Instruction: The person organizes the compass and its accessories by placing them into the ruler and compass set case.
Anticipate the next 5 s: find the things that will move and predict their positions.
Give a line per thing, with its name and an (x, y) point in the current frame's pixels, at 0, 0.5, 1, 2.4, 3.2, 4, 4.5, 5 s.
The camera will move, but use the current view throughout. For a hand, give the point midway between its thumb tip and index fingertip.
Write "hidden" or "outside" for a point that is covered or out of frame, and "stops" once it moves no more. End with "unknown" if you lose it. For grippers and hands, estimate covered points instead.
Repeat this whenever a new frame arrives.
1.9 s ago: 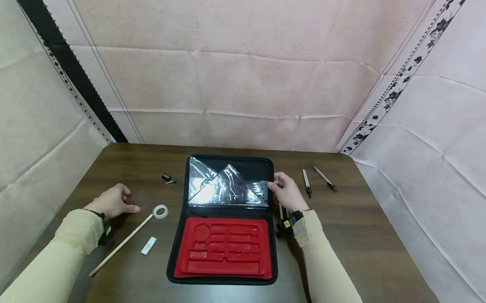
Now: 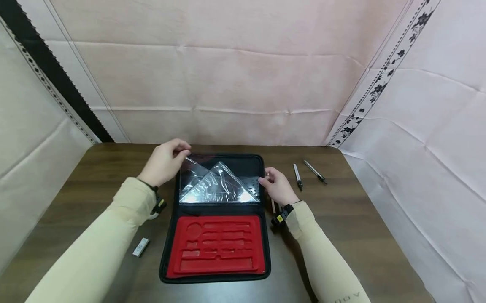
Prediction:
clear plastic protractor: (197, 160) (214, 155) (217, 158) (214, 166) (215, 165) (217, 180) (218, 187) hidden
left hand: (185, 151) (204, 145) (207, 152) (204, 154) (207, 157) (208, 168) (205, 166) (171, 175)

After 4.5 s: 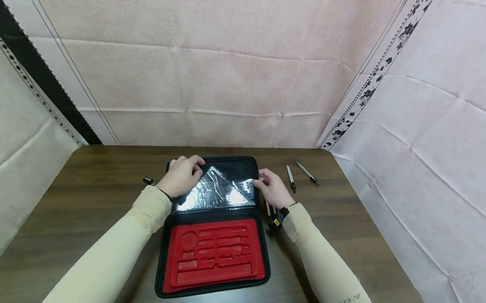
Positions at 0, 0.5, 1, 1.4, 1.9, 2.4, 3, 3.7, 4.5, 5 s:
wooden pencil: (267, 206) (267, 206) (267, 206) (267, 206) (267, 206) (267, 206) (264, 196) (258, 193) (240, 220) (214, 272)
left hand: (200, 168) (164, 178) (143, 202) (147, 205) (164, 203) (174, 201) stops
right hand: (253, 179) (258, 179) (258, 179) (257, 179) (254, 185) (260, 186) (263, 193) (260, 197) (238, 223) (219, 273)

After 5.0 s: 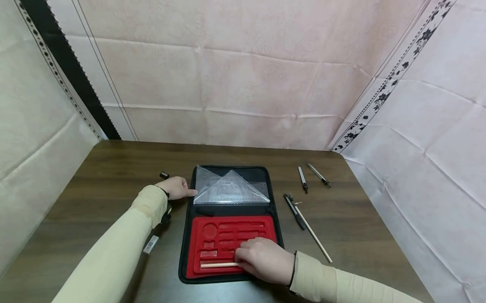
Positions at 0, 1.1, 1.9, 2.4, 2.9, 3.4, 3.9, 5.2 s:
black zip case with red tray: (232, 215) (231, 193) stops
wooden pencil: (234, 264) (234, 234) (235, 233) (235, 232) (232, 233) stops
right hand: (236, 266) (238, 236) (240, 235) (252, 233) (243, 238) (216, 239) (216, 240) (309, 224)

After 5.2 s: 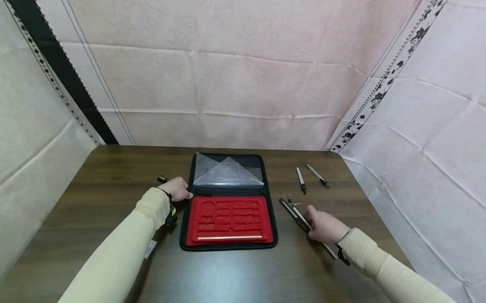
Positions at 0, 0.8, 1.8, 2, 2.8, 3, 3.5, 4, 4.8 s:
wooden pencil: (314, 231) (239, 229) (227, 235) stops
right hand: (307, 225) (234, 230) (227, 238) (231, 239) (237, 239) (243, 240) (247, 238) (290, 197) (263, 192)

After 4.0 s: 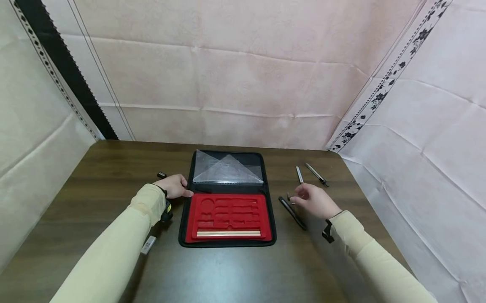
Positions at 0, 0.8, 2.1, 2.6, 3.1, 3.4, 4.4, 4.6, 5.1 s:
wooden pencil: hidden hidden (115, 240) (161, 205) (213, 222) (214, 226) (227, 229) stops
left hand: (187, 191) (187, 190) (126, 226) (171, 207) (223, 224) (229, 227) (200, 228) stops
right hand: (290, 196) (263, 190) stops

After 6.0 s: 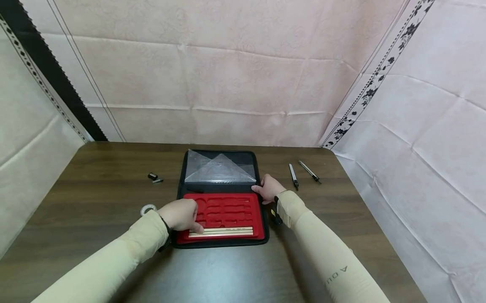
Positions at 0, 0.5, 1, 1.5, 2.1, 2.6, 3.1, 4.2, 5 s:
small black pencil sharpener: (153, 176) (153, 176) (154, 175) (152, 179) (147, 180) (191, 199) (200, 211) hidden hidden
left hand: (195, 229) (188, 203) (157, 174) (153, 181) (152, 181) (194, 201) (201, 215) (198, 211) (198, 213)

